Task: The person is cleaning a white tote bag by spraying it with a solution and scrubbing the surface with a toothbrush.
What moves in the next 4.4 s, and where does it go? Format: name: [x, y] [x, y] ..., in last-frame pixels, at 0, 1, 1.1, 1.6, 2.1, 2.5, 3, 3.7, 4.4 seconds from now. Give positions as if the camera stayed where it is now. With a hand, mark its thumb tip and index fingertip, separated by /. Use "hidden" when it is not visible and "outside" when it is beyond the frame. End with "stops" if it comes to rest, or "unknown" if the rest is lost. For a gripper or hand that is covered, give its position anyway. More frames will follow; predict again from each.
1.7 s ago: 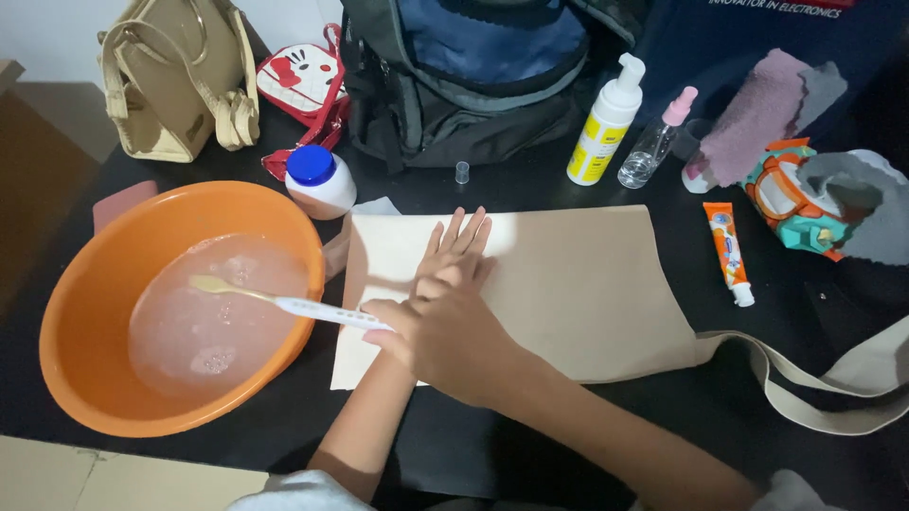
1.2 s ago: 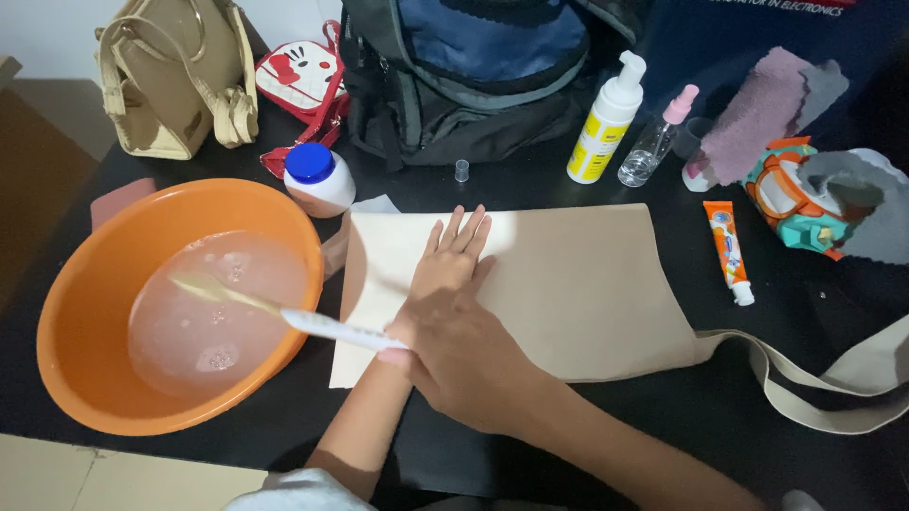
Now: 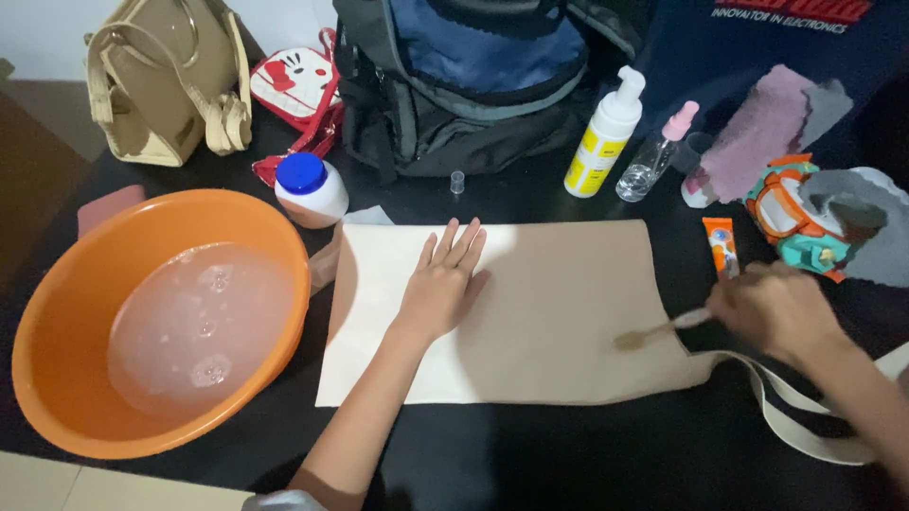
white toothbrush with beige head: [685, 321] [632, 297] [657, 243] [640, 232] [651, 235] [655, 294] [674, 234] [656, 326] [715, 301]
right hand: [722, 295]/[740, 301] [657, 270]/[680, 263] [680, 254]/[685, 249] [665, 223]/[683, 241] [663, 241]/[687, 246] [704, 273]/[719, 275] [711, 237]/[734, 267] [708, 303]/[707, 302] [748, 300]/[765, 296]

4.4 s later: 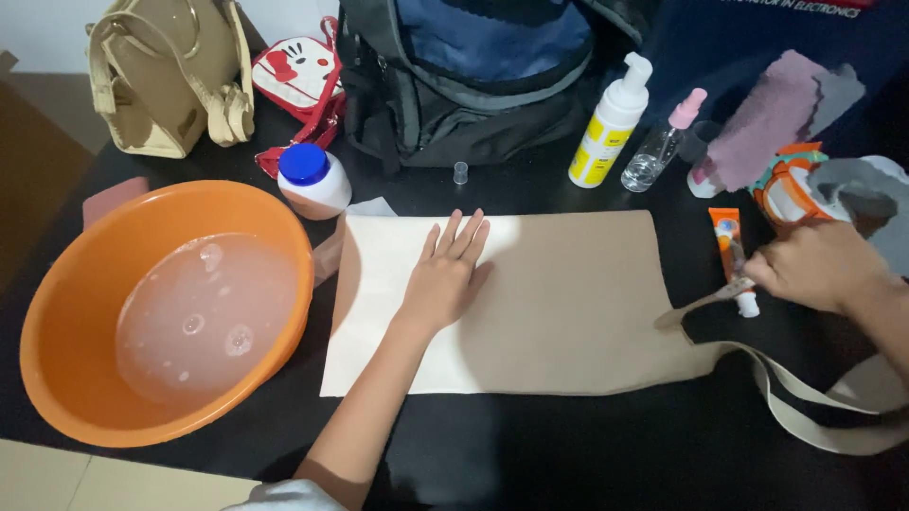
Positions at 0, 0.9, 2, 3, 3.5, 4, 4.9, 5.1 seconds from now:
white toothbrush with beige head: [724, 294] [732, 312] [620, 282] [615, 257] [629, 325] [720, 308] [670, 270] [677, 294]
right hand: [759, 293]/[776, 289] [743, 270]/[773, 275] [637, 239]/[661, 242] [650, 236]/[671, 258] [645, 288]/[675, 304] [739, 293]/[772, 296] [709, 266]/[721, 267] [702, 275]/[720, 283]

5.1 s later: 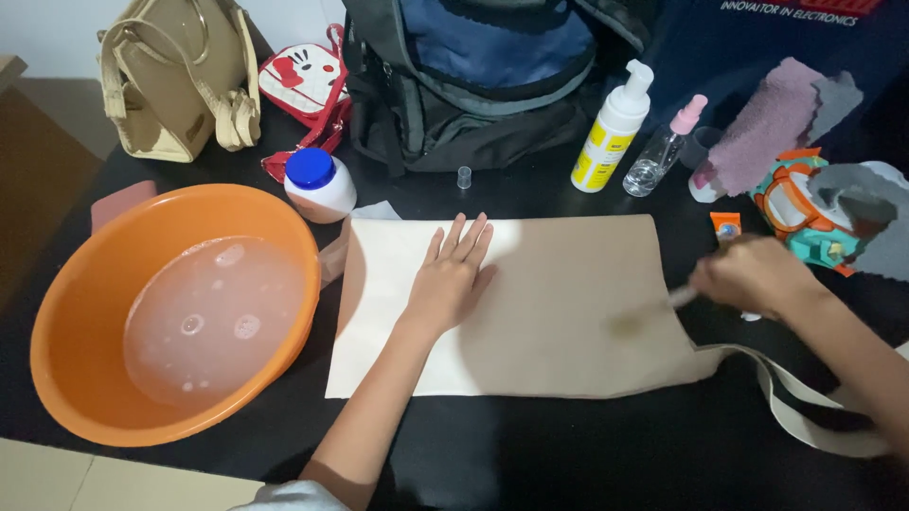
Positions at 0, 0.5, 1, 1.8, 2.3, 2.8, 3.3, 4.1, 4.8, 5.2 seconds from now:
white toothbrush with beige head: [679, 298] [642, 244] [611, 228] [724, 246] [662, 415] [614, 452] [634, 446] [729, 448] [758, 427] [732, 419]
right hand: [704, 279]/[721, 287] [671, 230]/[698, 257] [653, 220]/[661, 233] [745, 292]/[738, 279] [684, 466]/[671, 418] outside/[631, 455] [646, 490]/[648, 467] outside/[772, 469] [796, 462]/[788, 435] [784, 468]/[772, 448]

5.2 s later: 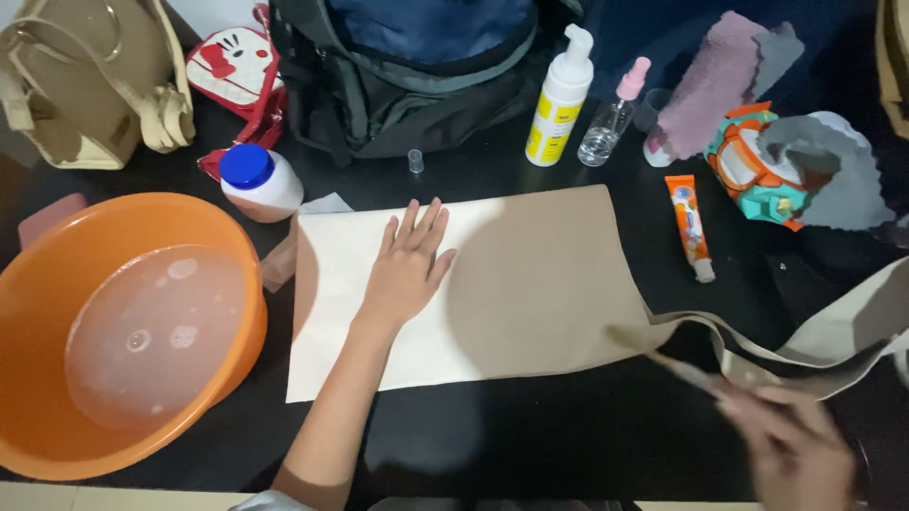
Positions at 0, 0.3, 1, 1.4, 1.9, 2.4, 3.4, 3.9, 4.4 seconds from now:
white toothbrush with beige head: [687, 372] [698, 375] [677, 257] [670, 254] [635, 218] [598, 205] [633, 204] [672, 245] [653, 168]
right hand: [736, 413]/[724, 396] [749, 422]/[740, 400] [733, 259]/[701, 250] [724, 259]/[700, 252] [674, 236]/[657, 216] [637, 215]/[622, 203] [673, 216]/[657, 198] [718, 253]/[696, 234] [695, 195]/[679, 167]

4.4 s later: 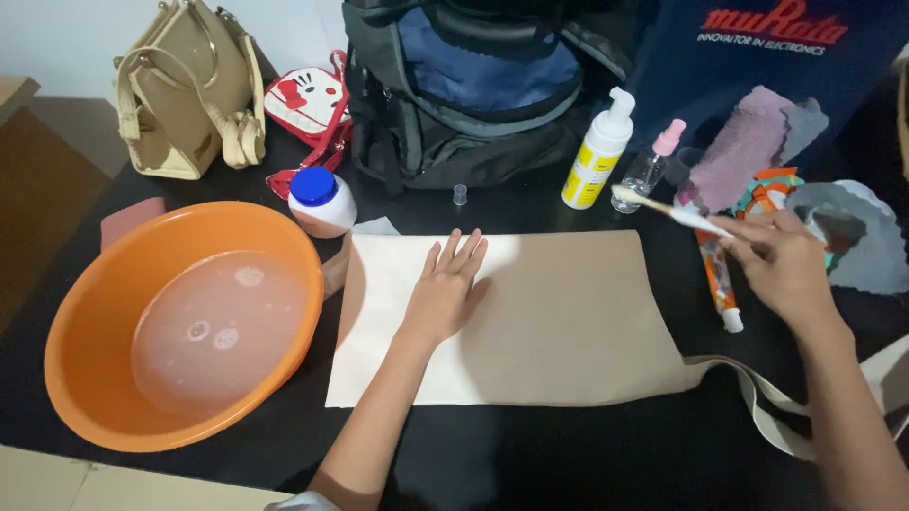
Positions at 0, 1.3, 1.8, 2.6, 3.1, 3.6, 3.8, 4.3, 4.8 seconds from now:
white toothbrush with beige head: [686, 217] [256, 319] [288, 304] [340, 264] [323, 268] [328, 247] [355, 287] [367, 291] [390, 286]
left hand: [486, 282]/[484, 243] [486, 281]/[486, 241] [487, 280]/[487, 241] [482, 288]/[490, 245] [466, 306]/[484, 248] [474, 308]/[487, 248] [476, 295]/[484, 247] [482, 291]/[485, 244] [478, 287]/[482, 243]
right hand: [726, 245]/[712, 219] [258, 328]/[274, 318] [281, 304]/[295, 305] [386, 249]/[393, 255] [395, 271]/[392, 257] [413, 279]/[413, 265] [419, 302]/[428, 293] [439, 292]/[447, 298] [466, 283]/[462, 284]

